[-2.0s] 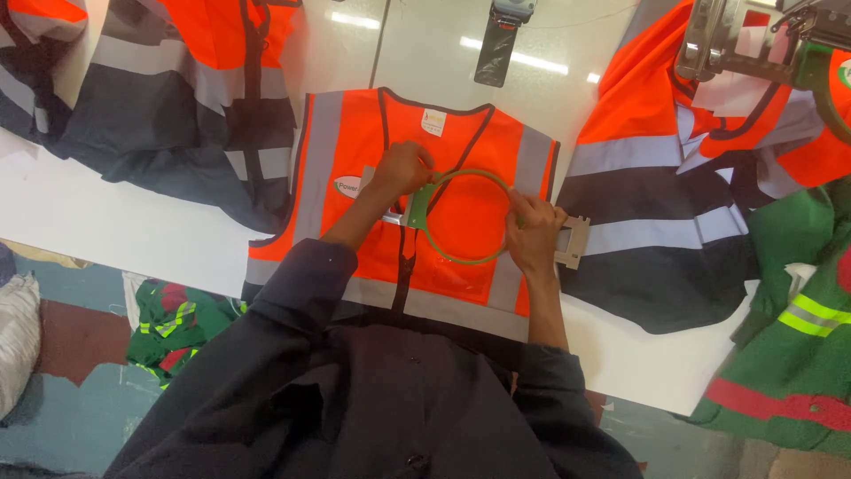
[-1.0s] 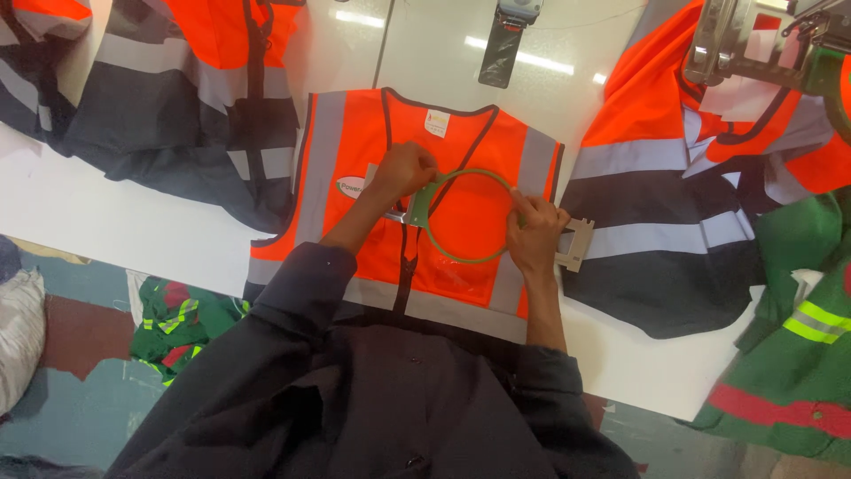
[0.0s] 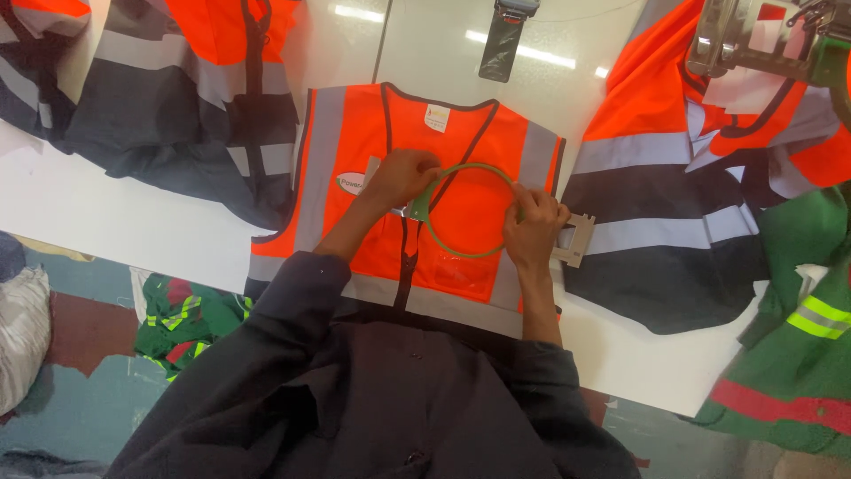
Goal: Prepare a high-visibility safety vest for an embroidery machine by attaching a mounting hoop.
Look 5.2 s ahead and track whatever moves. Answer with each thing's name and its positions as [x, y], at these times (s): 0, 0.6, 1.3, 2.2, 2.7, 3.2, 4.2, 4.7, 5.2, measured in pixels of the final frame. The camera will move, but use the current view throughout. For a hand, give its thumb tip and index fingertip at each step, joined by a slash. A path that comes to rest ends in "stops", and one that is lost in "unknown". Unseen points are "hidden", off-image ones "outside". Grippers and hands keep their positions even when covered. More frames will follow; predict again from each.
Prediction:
left hand: [436, 171]/[436, 168] [366, 228]/[357, 160] [362, 212]/[354, 187] [451, 157]/[448, 161] [438, 164]/[450, 162] [439, 168]/[451, 166] [408, 222]/[428, 159] [410, 220]/[431, 178] [461, 261]/[470, 247]
right hand: [514, 203]/[513, 185] [507, 243]/[545, 214] [528, 243]/[572, 221] [504, 126]/[509, 108] [505, 110]/[504, 107] [507, 109]/[505, 106] [507, 107]/[508, 103] stops

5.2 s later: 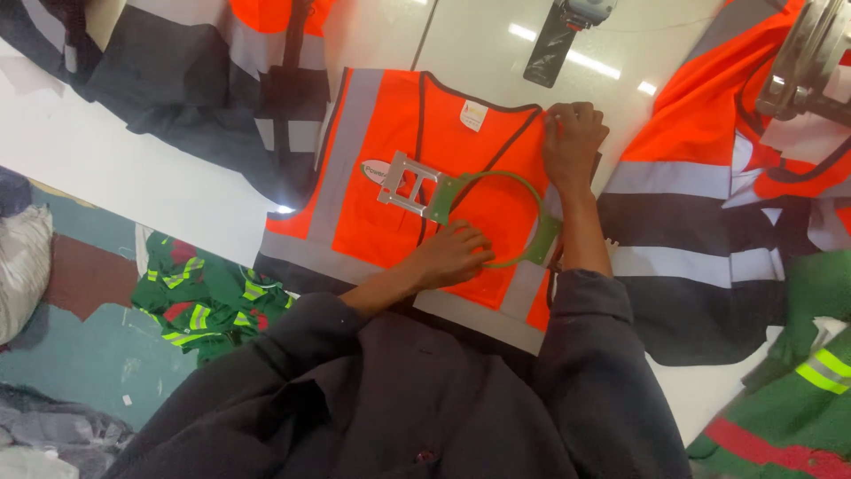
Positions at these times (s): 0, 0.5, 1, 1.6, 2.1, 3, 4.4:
left hand: [477, 269]/[489, 256] [482, 273]/[493, 248] [499, 277]/[494, 265] [502, 270]/[498, 260] [472, 186]/[494, 163] stops
right hand: [549, 116]/[549, 112] [544, 118]/[544, 114] [546, 116]/[547, 112] [546, 116]/[546, 113] [548, 114]/[547, 110] [546, 118]/[545, 113] [540, 214]/[544, 207]

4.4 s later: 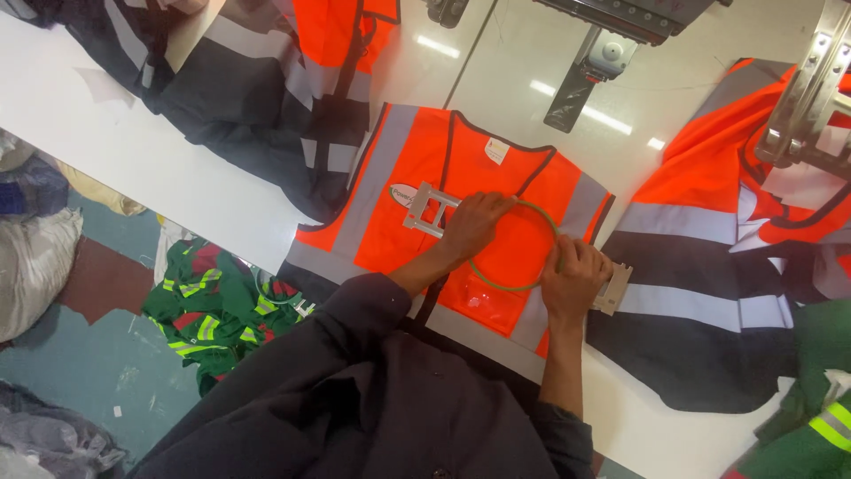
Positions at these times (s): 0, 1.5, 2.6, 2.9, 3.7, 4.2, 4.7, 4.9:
green embroidery hoop with metal brackets: [512, 245] [514, 264] stops
orange high-visibility safety vest: [449, 233] [460, 229] [455, 246] stops
left hand: [491, 218]/[515, 195] [383, 291]/[371, 249] [380, 318]/[368, 264] [386, 307]/[370, 254] [411, 241]/[412, 223] [411, 240]/[414, 225] [412, 240]/[413, 221] [411, 241]/[409, 220]
right hand: [556, 246]/[560, 239] [502, 370]/[545, 348] [501, 377]/[532, 362] [498, 385]/[538, 364] [553, 308]/[570, 276] [557, 308]/[566, 286] stops

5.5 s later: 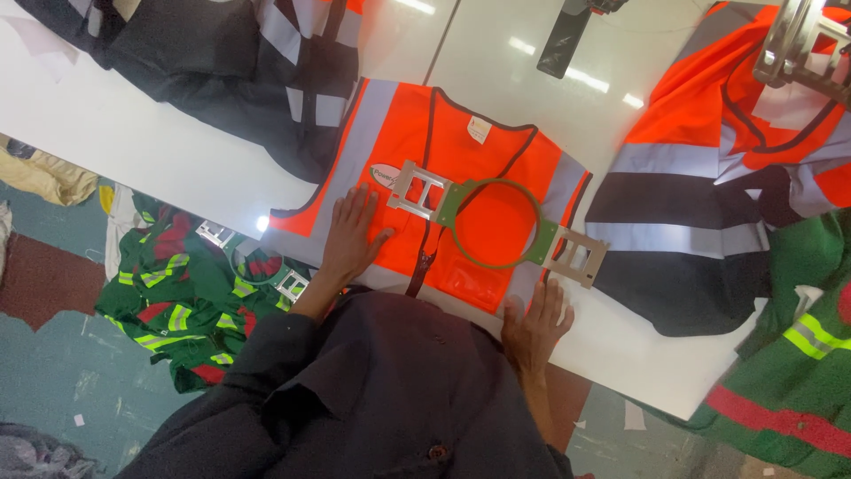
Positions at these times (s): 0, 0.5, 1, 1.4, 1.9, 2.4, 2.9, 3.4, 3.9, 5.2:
left hand: [390, 230]/[372, 192] [483, 212]/[485, 177] [470, 201]/[488, 171] [470, 202]/[491, 170] [470, 200]/[491, 167] [485, 200]/[492, 168] [484, 196]/[494, 169] [485, 194]/[495, 168] [481, 210]/[488, 182] [492, 204]/[501, 176]
right hand: [509, 299]/[539, 283] [511, 224]/[536, 204] [527, 215]/[532, 190] [533, 216]/[534, 187] [532, 214]/[534, 189] [532, 216]/[535, 188] [531, 213]/[538, 190] [518, 215]/[537, 193] [507, 221]/[529, 206] [524, 219]/[538, 196]

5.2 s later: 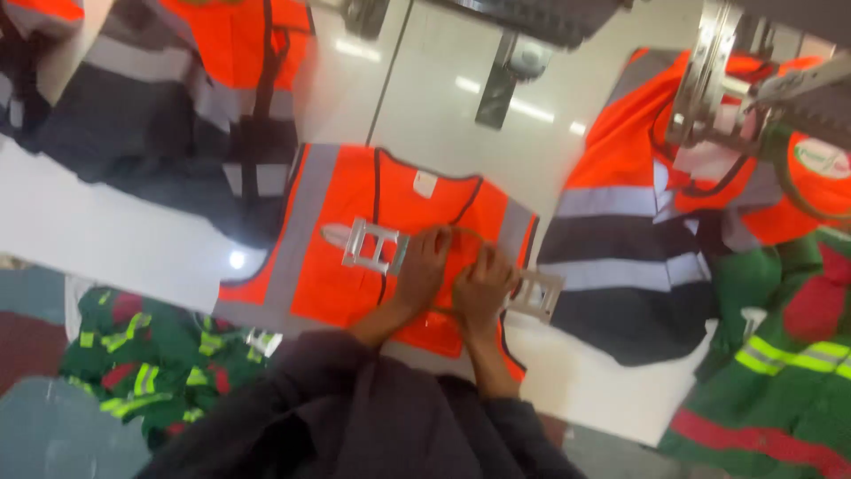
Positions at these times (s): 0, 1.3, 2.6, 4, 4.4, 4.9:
green embroidery hoop with metal brackets: [452, 270] [586, 298] stops
orange high-visibility safety vest: [396, 265] [396, 265] [392, 247] stops
left hand: [441, 245]/[446, 217] [421, 226]/[409, 229] [413, 222]/[410, 231] [412, 220]/[405, 232] [411, 219]/[410, 225] [412, 219]/[411, 225]
right hand: [474, 256]/[486, 234] [608, 310]/[631, 306] [488, 265]/[493, 262] stops

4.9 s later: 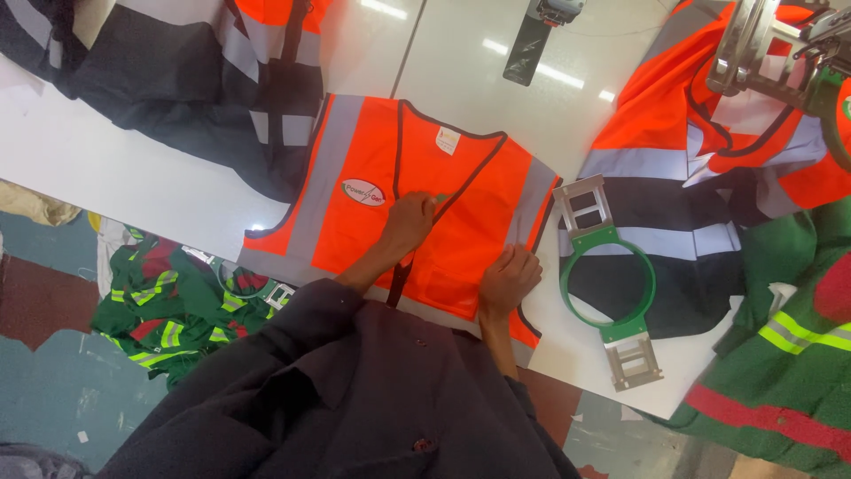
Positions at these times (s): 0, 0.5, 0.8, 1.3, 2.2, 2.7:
left hand: [432, 198]/[431, 204] [434, 200]/[429, 209] [435, 202]/[428, 204] [432, 226]/[425, 211] [430, 250]/[422, 230] [444, 206]/[438, 198]
right hand: [508, 247]/[513, 244] [508, 247]/[513, 246] [507, 248]/[514, 246] [513, 213]/[526, 207] [515, 146]/[515, 140] [517, 146]/[515, 142]

